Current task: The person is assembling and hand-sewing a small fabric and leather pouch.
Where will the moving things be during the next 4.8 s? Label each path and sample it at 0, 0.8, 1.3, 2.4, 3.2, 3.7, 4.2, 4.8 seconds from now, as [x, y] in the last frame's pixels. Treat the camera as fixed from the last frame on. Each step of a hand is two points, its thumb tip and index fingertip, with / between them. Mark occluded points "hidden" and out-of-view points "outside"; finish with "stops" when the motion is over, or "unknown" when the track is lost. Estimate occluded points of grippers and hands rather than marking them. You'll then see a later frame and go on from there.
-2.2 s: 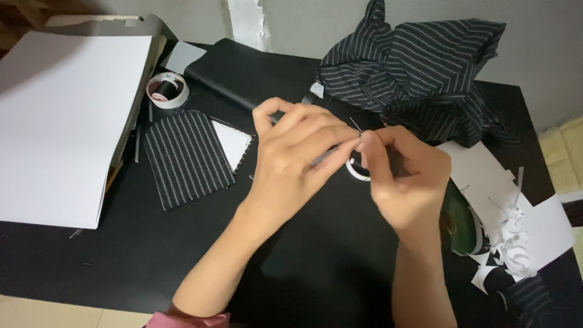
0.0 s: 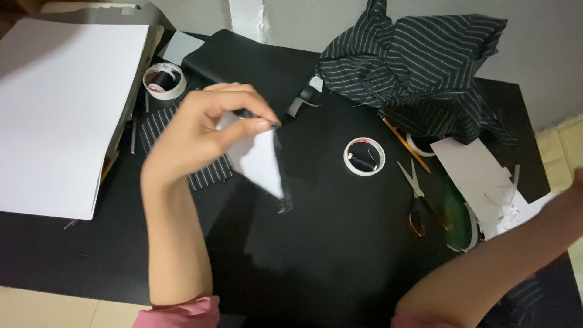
white panel with pinstriped fabric edging: [254, 155] [323, 164] [323, 168] [319, 193] [327, 181] [327, 164] [317, 156] [202, 77]
sewing needle with black thread: hidden [355, 140] [355, 143] [345, 145] [353, 140] [342, 132] [340, 105] hidden
left hand: [271, 126]/[280, 126] [348, 145]/[340, 149] [348, 145]/[342, 148] [342, 147]/[341, 147] [346, 146]/[345, 144] [338, 129]/[341, 129] [333, 110]/[334, 114] [172, 34]/[179, 43]

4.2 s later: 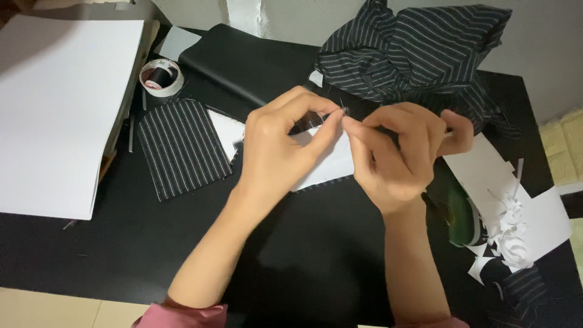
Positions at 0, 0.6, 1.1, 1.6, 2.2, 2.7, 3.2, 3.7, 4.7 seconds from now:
white panel with pinstriped fabric edging: [319, 159] [200, 77] [134, 78] [307, 150] [318, 160] [321, 159] [334, 147] [324, 151] [318, 184]
sewing needle with black thread: [343, 106] hidden hidden hidden [354, 130] [356, 129] [356, 122] [362, 118] [371, 122]
left hand: [335, 111]/[337, 116] [168, 33]/[175, 42] [104, 28]/[112, 41] [320, 108]/[324, 104] [339, 125]/[343, 125] [342, 127]/[346, 126] [349, 127]/[349, 127] [355, 128]/[358, 129] [349, 133]/[347, 140]
right hand: [359, 105]/[346, 124] [580, 125]/[571, 111] [557, 121]/[548, 124] [398, 129]/[391, 136] [365, 131]/[364, 133] [366, 133]/[368, 130] [364, 133]/[370, 127] [381, 123]/[388, 127] [386, 116]/[382, 127]

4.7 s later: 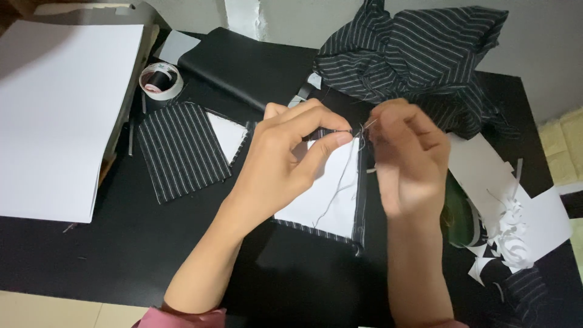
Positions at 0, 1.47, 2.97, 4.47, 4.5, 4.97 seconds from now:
white panel with pinstriped fabric edging: [318, 187] [292, 182] [306, 190] [292, 153] [285, 141] [141, 100]
sewing needle with black thread: [370, 124] hidden [343, 149] hidden hidden hidden
left hand: [348, 136]/[346, 142] [320, 140]/[320, 145] [337, 150]/[337, 155] [320, 113]/[324, 119] [313, 106]/[315, 112] [148, 47]/[151, 55]

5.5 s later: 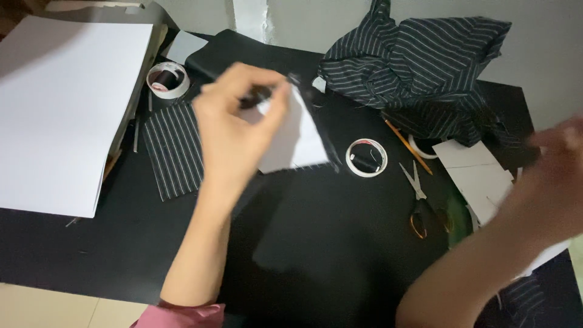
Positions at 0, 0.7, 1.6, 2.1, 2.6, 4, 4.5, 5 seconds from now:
white panel with pinstriped fabric edging: [282, 129] [314, 153] [258, 139] [274, 134] [324, 157] [213, 184] [283, 170] [305, 172]
sewing needle with black thread: hidden [350, 129] [357, 121] [365, 118] [362, 133] hidden hidden [353, 135]
left hand: [281, 85]/[285, 87] [347, 125]/[342, 130] [353, 122]/[349, 131] [368, 130]/[361, 145] [348, 132]/[355, 141] [243, 129]/[242, 135] [315, 129]/[313, 135] [341, 138]/[337, 145]

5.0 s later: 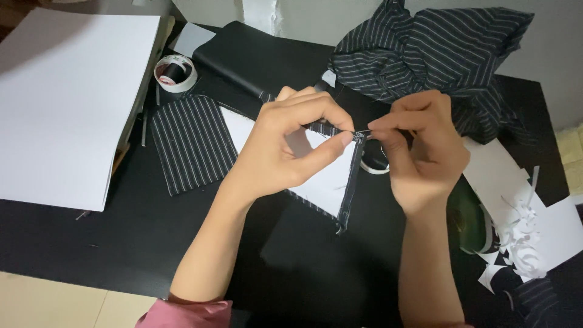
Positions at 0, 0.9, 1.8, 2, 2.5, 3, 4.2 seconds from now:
white panel with pinstriped fabric edging: [314, 169] [315, 173] [316, 189] [319, 188] [316, 196] [312, 174] [304, 148]
sewing needle with black thread: [363, 131] [360, 134] [356, 142] [360, 141] [358, 148] [350, 136] [347, 129]
left hand: [352, 134]/[347, 142] [349, 133]/[347, 141] [354, 142]/[354, 146] [357, 143]/[358, 148] [357, 145]/[356, 150] [347, 124]/[344, 134] [338, 111]/[336, 116]
right hand: [379, 120]/[375, 123] [374, 118]/[367, 126] [366, 131]/[361, 139] [369, 130]/[364, 129] [371, 123]/[366, 133] [391, 108]/[376, 109] [363, 119]/[355, 142]

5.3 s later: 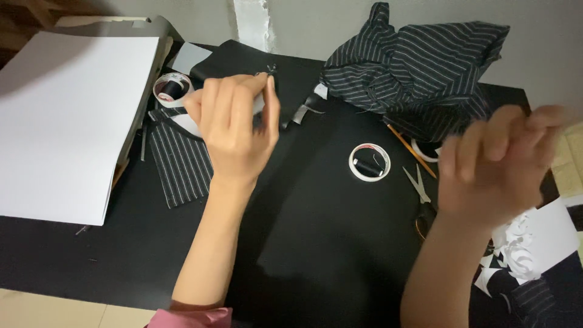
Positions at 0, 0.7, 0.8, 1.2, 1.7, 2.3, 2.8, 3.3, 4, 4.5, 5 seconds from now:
white panel with pinstriped fabric edging: [223, 111] [284, 143] [285, 142] [292, 147] [297, 150] [225, 100] [193, 92] [267, 137] [261, 127] [182, 101] [205, 115]
left hand: [264, 73]/[261, 86] [335, 140]/[340, 143] [336, 140]/[337, 143] [354, 151]/[362, 167] [329, 143]/[357, 165] [256, 69]/[246, 65] [205, 56]/[215, 64] [339, 143]/[340, 151] [291, 116]/[307, 122] [165, 53]/[161, 64] [249, 93]/[247, 86]
right hand: [534, 133]/[543, 119] [399, 119]/[384, 122] [402, 124]/[392, 128] [382, 139]/[376, 157] [488, 112]/[467, 85] [556, 114]/[563, 76] outside [377, 141]/[355, 136] [516, 106]/[496, 80] unknown

